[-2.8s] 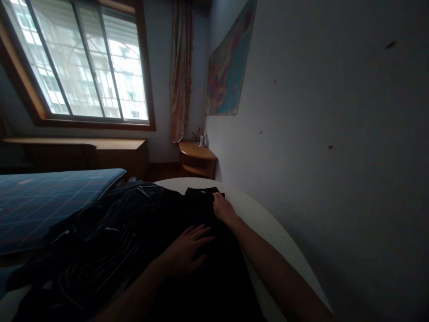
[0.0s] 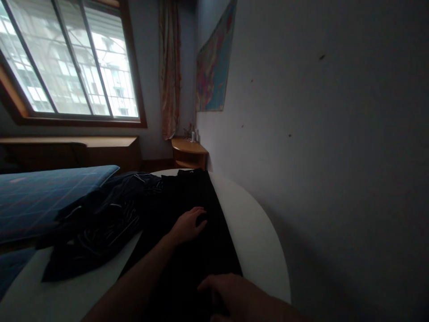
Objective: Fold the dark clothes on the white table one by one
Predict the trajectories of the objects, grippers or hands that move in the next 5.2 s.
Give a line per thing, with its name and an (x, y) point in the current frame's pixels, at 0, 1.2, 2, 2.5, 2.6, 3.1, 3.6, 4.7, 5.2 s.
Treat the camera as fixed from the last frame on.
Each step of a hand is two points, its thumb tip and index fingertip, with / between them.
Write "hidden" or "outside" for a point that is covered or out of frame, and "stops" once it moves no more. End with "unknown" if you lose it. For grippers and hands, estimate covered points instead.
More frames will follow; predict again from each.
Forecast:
black shirt: (191, 234) (190, 231) (194, 232) (199, 236) (199, 235) (198, 227) (204, 224) (203, 224) (201, 223)
left hand: (205, 221)/(207, 213) (208, 227)/(209, 212) (214, 238)/(212, 218) (228, 261)/(223, 235) (222, 258)/(219, 230) (206, 245)/(209, 225) (195, 224)/(195, 210) (166, 192)/(164, 185) (161, 185)/(160, 184)
right hand: outside/(197, 293) (210, 237)/(206, 227) (215, 259)/(215, 235) (230, 238)/(227, 236) (222, 216)/(220, 211) (198, 192)/(204, 185) (206, 188)/(212, 183) (199, 188)/(202, 182) (186, 198)/(188, 191)

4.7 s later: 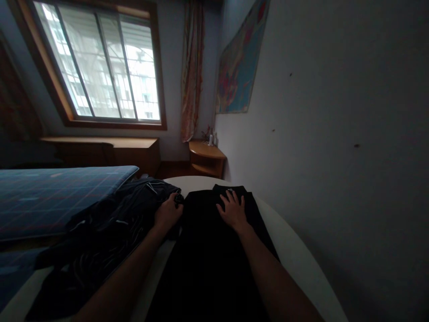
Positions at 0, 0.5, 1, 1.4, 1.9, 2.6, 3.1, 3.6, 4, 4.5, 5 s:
black shirt: (220, 252) (218, 251) (217, 249) (217, 247) (221, 248) (217, 249) (217, 249) (218, 248) (218, 248) (220, 245) (220, 243)
left hand: (179, 205)/(177, 196) (174, 197)/(173, 195) (175, 199)/(174, 185) (183, 197)/(182, 187) (191, 225)/(191, 204) (180, 223)/(183, 220) (175, 224)/(183, 219) (178, 221)/(181, 221) (178, 219)/(182, 219) (178, 220)/(183, 216) (178, 223)/(186, 217)
right hand: (217, 205)/(220, 196) (202, 216)/(204, 206) (187, 211)/(195, 198) (197, 192)/(194, 193) (207, 200)/(205, 193) (195, 208)/(198, 206) (182, 228)/(182, 225) (185, 210)/(190, 200) (197, 202)/(197, 194) (198, 189)/(199, 192) (197, 190)/(197, 190)

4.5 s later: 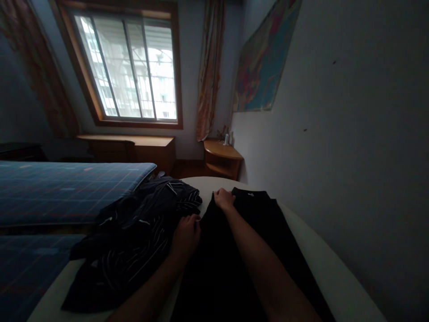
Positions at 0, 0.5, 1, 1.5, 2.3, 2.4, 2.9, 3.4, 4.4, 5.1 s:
black shirt: (240, 255) (240, 253) (240, 250) (241, 252) (243, 259) (243, 260) (243, 259) (248, 263) (258, 265) (258, 265)
left hand: (196, 223)/(201, 220) (196, 226)/(204, 221) (197, 227)/(204, 221) (196, 225)/(202, 220) (199, 224)/(201, 223) (200, 224)/(202, 223) (207, 227)/(208, 229) (220, 229)/(223, 231) (241, 267)/(249, 257) (227, 249)/(233, 233)
right hand: (215, 192)/(217, 195) (214, 193)/(214, 192) (212, 190)/(211, 190) (212, 193)/(210, 191) (205, 204)/(211, 200) (204, 200)/(212, 199) (211, 204)/(214, 196) (228, 198)/(228, 194) (240, 210)/(238, 199) unknown

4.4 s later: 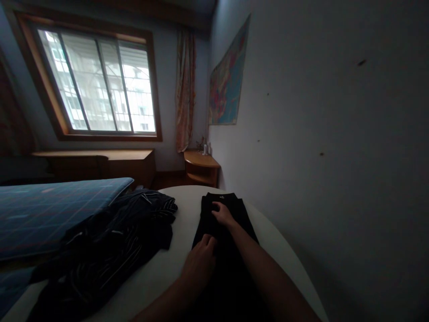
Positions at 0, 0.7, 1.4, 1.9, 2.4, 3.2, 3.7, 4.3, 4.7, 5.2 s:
black shirt: (227, 255) (223, 252) (214, 254) (213, 255) (214, 251) (214, 249) (215, 251) (223, 252) stops
left hand: (210, 258)/(217, 248) (198, 245)/(204, 231) (173, 234)/(180, 225) (174, 233)/(181, 230) (172, 232)/(179, 226) (177, 230)/(179, 232) (176, 230)/(176, 226) (204, 234)/(204, 233) (212, 237)/(214, 238) (216, 271)/(224, 261)

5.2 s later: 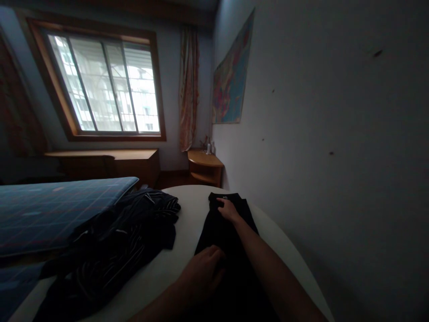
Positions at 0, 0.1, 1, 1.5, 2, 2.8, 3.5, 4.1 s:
black shirt: (228, 256) (227, 256) (231, 250) (228, 252) (226, 257) (217, 259) (218, 269) (219, 268)
left hand: (219, 273)/(227, 263) (218, 287)/(227, 269) (221, 295)/(230, 278) (226, 315)/(229, 272) (217, 310)/(224, 268) (161, 305)/(176, 281) outside outside
right hand: (220, 209)/(216, 199) (220, 208)/(217, 200) (209, 195)/(211, 195) (216, 200)/(213, 196) (208, 228)/(208, 217) (213, 226)/(204, 218) (216, 223)/(211, 221) (219, 222)/(212, 221)

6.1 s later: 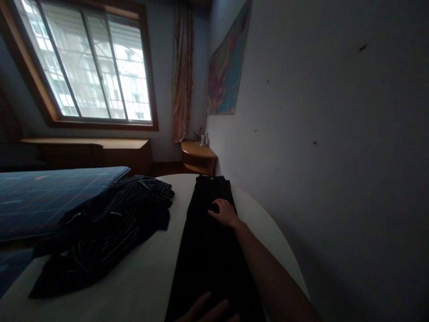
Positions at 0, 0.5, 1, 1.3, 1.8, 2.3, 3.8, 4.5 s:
black shirt: (212, 241) (214, 244) (214, 236) (215, 231) (215, 229) (215, 230) (215, 246) (211, 244)
right hand: (209, 211)/(212, 205) (207, 220)/(214, 215) (204, 190)/(207, 187) (201, 186)/(200, 185) (194, 186)/(197, 184) (197, 184)/(195, 180) (221, 220)/(217, 210) (213, 212)/(217, 201)

